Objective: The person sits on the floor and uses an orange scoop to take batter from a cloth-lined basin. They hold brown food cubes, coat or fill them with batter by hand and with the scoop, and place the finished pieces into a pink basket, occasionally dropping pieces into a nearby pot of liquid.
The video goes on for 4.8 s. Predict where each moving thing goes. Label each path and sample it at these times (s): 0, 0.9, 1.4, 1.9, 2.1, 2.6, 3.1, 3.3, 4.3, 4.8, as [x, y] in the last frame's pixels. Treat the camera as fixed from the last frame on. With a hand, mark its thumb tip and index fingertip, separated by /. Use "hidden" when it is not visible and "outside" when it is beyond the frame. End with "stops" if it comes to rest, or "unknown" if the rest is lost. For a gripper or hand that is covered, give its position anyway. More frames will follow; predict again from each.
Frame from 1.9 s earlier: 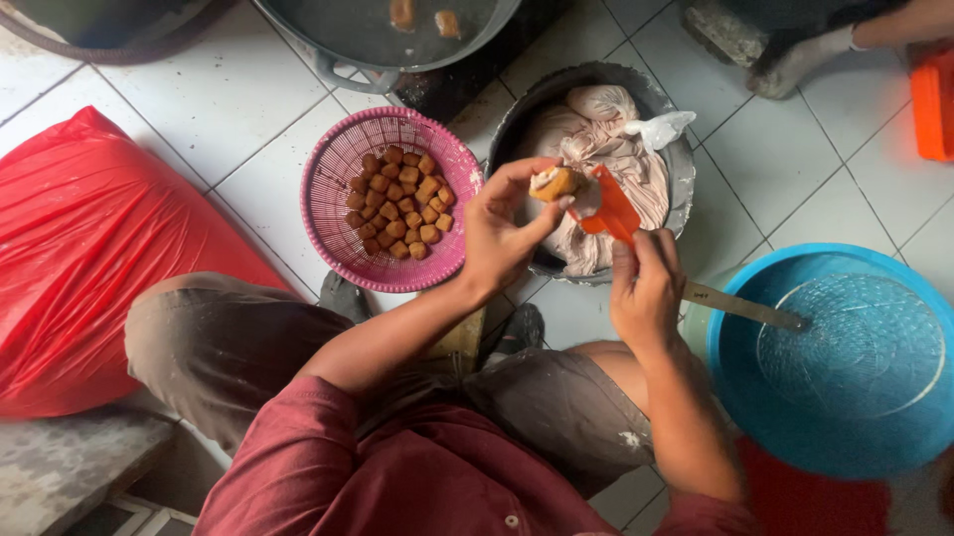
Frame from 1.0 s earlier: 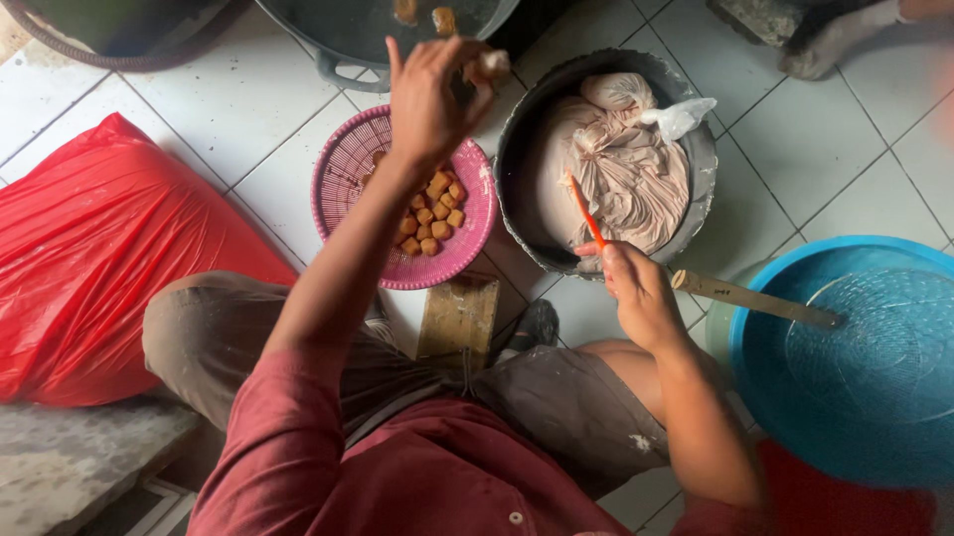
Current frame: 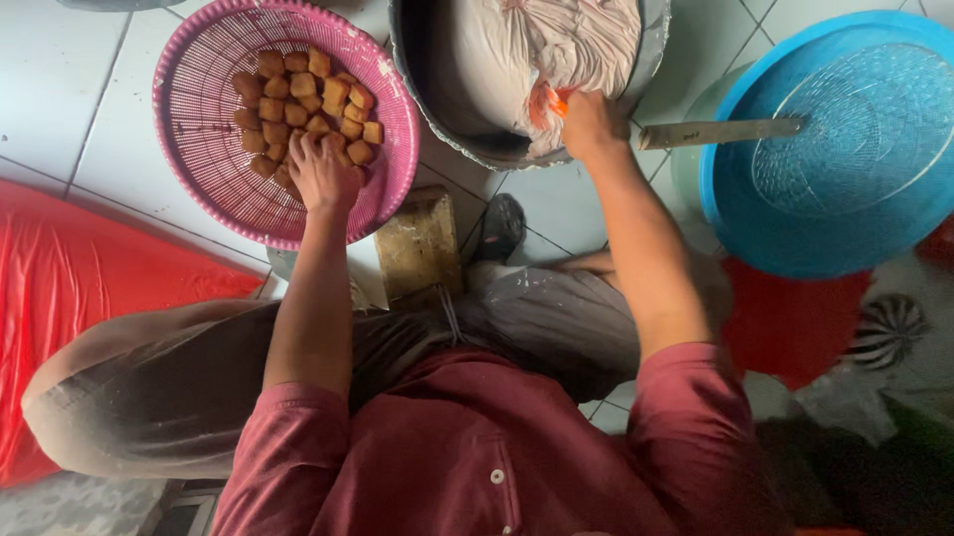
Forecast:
orange plastic scoop: [552, 103] [566, 28] [617, 58] [630, 61] [646, 55] [578, 106] [589, 104] [613, 78] [621, 52] [623, 57]
brown tofu cube: hidden hidden [544, 121] [552, 115] [567, 127] [506, 68] [543, 110] [564, 102] hidden hidden
left hand: [347, 169]/[331, 134] [298, 45]/[307, 34] [521, 101]/[561, 87] [544, 123]/[543, 99] [542, 129]/[556, 112] [501, 74]/[500, 74] [529, 110]/[504, 16] [545, 161]/[510, 1] unknown
right hand: [572, 120]/[575, 115] [572, 49]/[556, 53] [552, 144]/[561, 108] [573, 129]/[580, 111] [595, 128]/[594, 111] [601, 128]/[561, 159] [605, 135]/[595, 121] [623, 118]/[625, 100] [629, 108]/[613, 100] [643, 92]/[635, 87]

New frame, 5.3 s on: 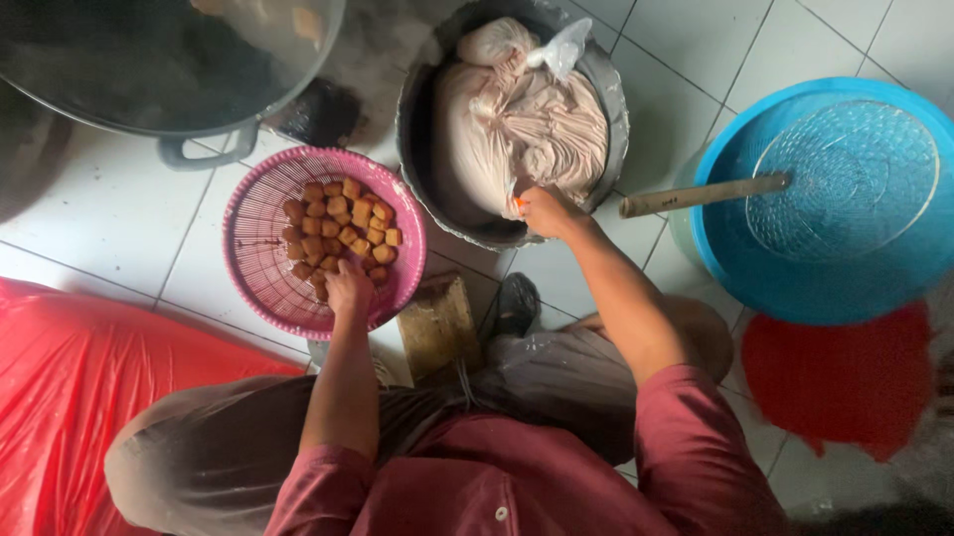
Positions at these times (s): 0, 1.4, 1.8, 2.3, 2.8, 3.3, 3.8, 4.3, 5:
orange plastic scoop: [519, 201] [558, 180] [559, 177] [565, 175] [570, 181] [538, 203] [567, 183] [556, 188] [529, 187]
brown tofu cube: hidden [519, 209] [518, 214] [516, 229] [526, 208] [489, 184] [510, 187] [461, 186] [361, 88]
left hand: [361, 257]/[348, 259] [517, 209]/[507, 198] [516, 218]/[501, 209] [517, 225]/[516, 202] [513, 206]/[518, 205] [483, 193]/[486, 179] [512, 220]/[492, 163] [478, 200]/[457, 164] [373, 93]/[345, 72]
right hand: [523, 208]/[521, 207] [531, 226]/[533, 206] [534, 222]/[536, 204] [545, 226]/[546, 209] [545, 219]/[548, 212] [557, 218]/[541, 229] [576, 209]/[589, 195] [573, 214]/[584, 202] [556, 217]/[540, 228]

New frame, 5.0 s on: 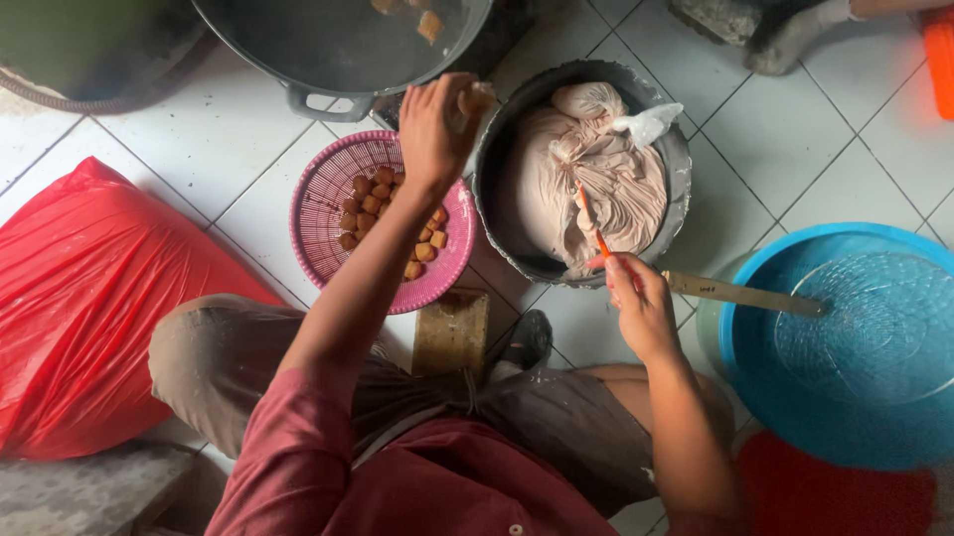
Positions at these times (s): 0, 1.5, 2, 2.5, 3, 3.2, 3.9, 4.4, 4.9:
orange plastic scoop: [593, 228] [617, 231] [641, 245] [648, 237] [614, 255] [610, 246] [616, 248] [603, 229] [630, 221]
brown tofu cube: hidden hidden [604, 248] [597, 265] [562, 235] [570, 249] [559, 227] [527, 162] hidden
left hand: [484, 105]/[468, 80] [439, 195]/[432, 195] [587, 262]/[586, 271] [579, 262]/[585, 245] [566, 232]/[566, 239] [583, 253]/[585, 241] [571, 242]/[566, 217] [541, 180]/[531, 159] [441, 28]/[426, 9]
right hand: [611, 262]/[591, 268] [623, 255]/[596, 265] [589, 274]/[615, 270] [608, 274]/[607, 264] [620, 274]/[585, 286] [620, 273]/[588, 276] [619, 271]/[632, 262] [614, 258]/[609, 253] [630, 252]/[607, 250]

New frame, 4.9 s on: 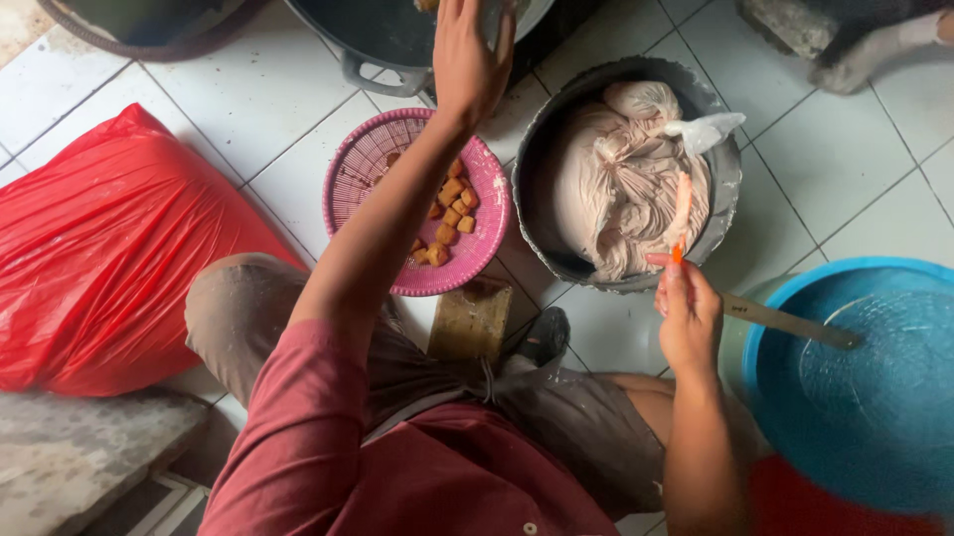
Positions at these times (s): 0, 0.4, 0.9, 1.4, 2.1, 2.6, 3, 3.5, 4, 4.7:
orange plastic scoop: [680, 231] [646, 268] [611, 241] [626, 204] [659, 228] [697, 239] [659, 256] [667, 240] [666, 251] [640, 237]
brown tofu cube: hidden hidden hidden [439, 229] [618, 249] [647, 267] [614, 200] [624, 206] [600, 220] [497, 91]
left hand: [508, 6]/outside [478, 222]/[458, 196] [466, 251]/[449, 227] [462, 243]/[454, 227] [619, 257]/[612, 249] [629, 264]/[636, 265] [604, 211]/[612, 215] [600, 209]/[619, 213] [610, 237]/[605, 221] [494, 88]/[503, 89]
right hand: [675, 264]/[649, 258] [656, 286]/[655, 276] [611, 248]/[610, 247] [629, 229]/[621, 222] [609, 266]/[628, 248] [662, 271]/[661, 263] [679, 270]/[636, 280] [674, 266]/[674, 262] [674, 276]/[695, 267] [654, 270]/[642, 267]

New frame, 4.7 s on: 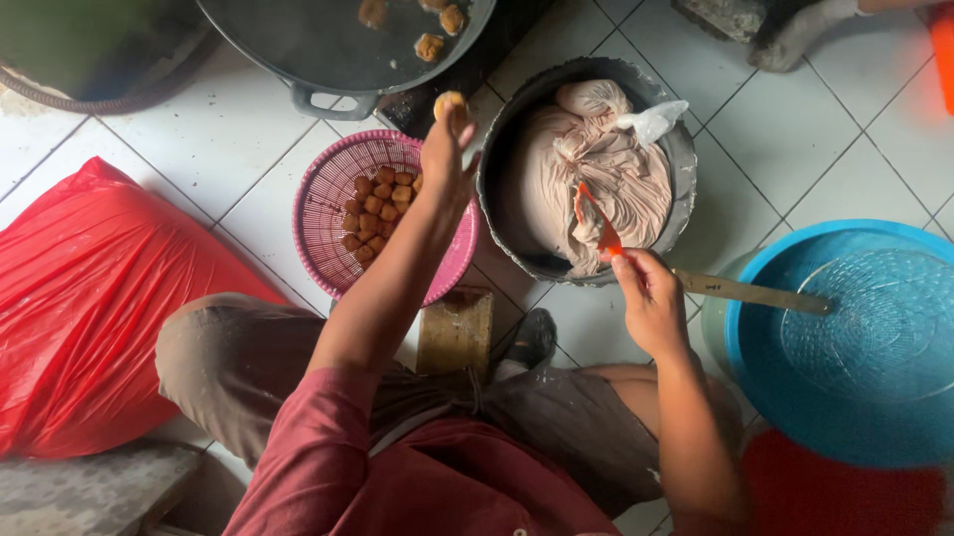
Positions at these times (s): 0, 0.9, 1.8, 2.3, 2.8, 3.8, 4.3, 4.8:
orange plastic scoop: [601, 229] [635, 229] [648, 226] [632, 243] [665, 234] [640, 233] [621, 231] [630, 229]
brown tofu cube: hidden hidden [600, 243] [595, 260] [598, 265] [598, 233] [443, 111] hidden
left hand: [446, 104]/[456, 104] [431, 243]/[415, 237] [588, 246]/[600, 236] [596, 270]/[597, 257] [594, 266]/[604, 268] [596, 262]/[586, 215] [437, 103]/[449, 102] [441, 233]/[406, 213]
right hand: [618, 259]/[607, 258] [645, 251]/[611, 264] [602, 263]/[609, 259] [596, 280]/[608, 268] [619, 271]/[629, 267] [639, 262]/[650, 256] [629, 262]/[637, 256] [642, 251]/[610, 263]

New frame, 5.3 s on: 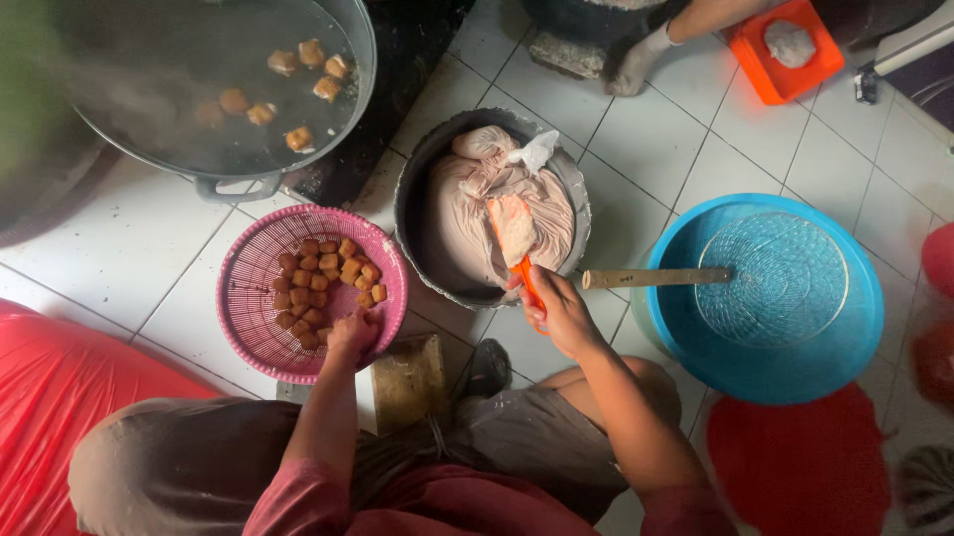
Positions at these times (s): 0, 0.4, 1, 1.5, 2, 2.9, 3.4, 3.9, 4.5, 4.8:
orange plastic scoop: [517, 250] [531, 249] [559, 250] [571, 250] [574, 247] [524, 252] [526, 259] [528, 252] [520, 271] [503, 271]
brown tofu cube: hidden [460, 261] [522, 294] [508, 287] [525, 292] [509, 261] [496, 265] [317, 144] hidden hidden
left hand: [383, 311]/[367, 307] [459, 265]/[475, 272] [529, 308]/[516, 291] [506, 292]/[515, 288] [503, 290]/[515, 287] [501, 288]/[499, 244] [506, 279]/[492, 251] [337, 156]/[310, 143] [368, 292]/[345, 283] [385, 307]/[374, 309]
right hand: [538, 269]/[513, 286] [510, 290]/[513, 282] [537, 286]/[537, 289] [538, 292]/[548, 292] [538, 289]/[542, 283] [540, 285]/[530, 281] [532, 283]/[538, 276] [542, 278]/[542, 275] [533, 287]/[534, 280] [511, 282]/[509, 276]

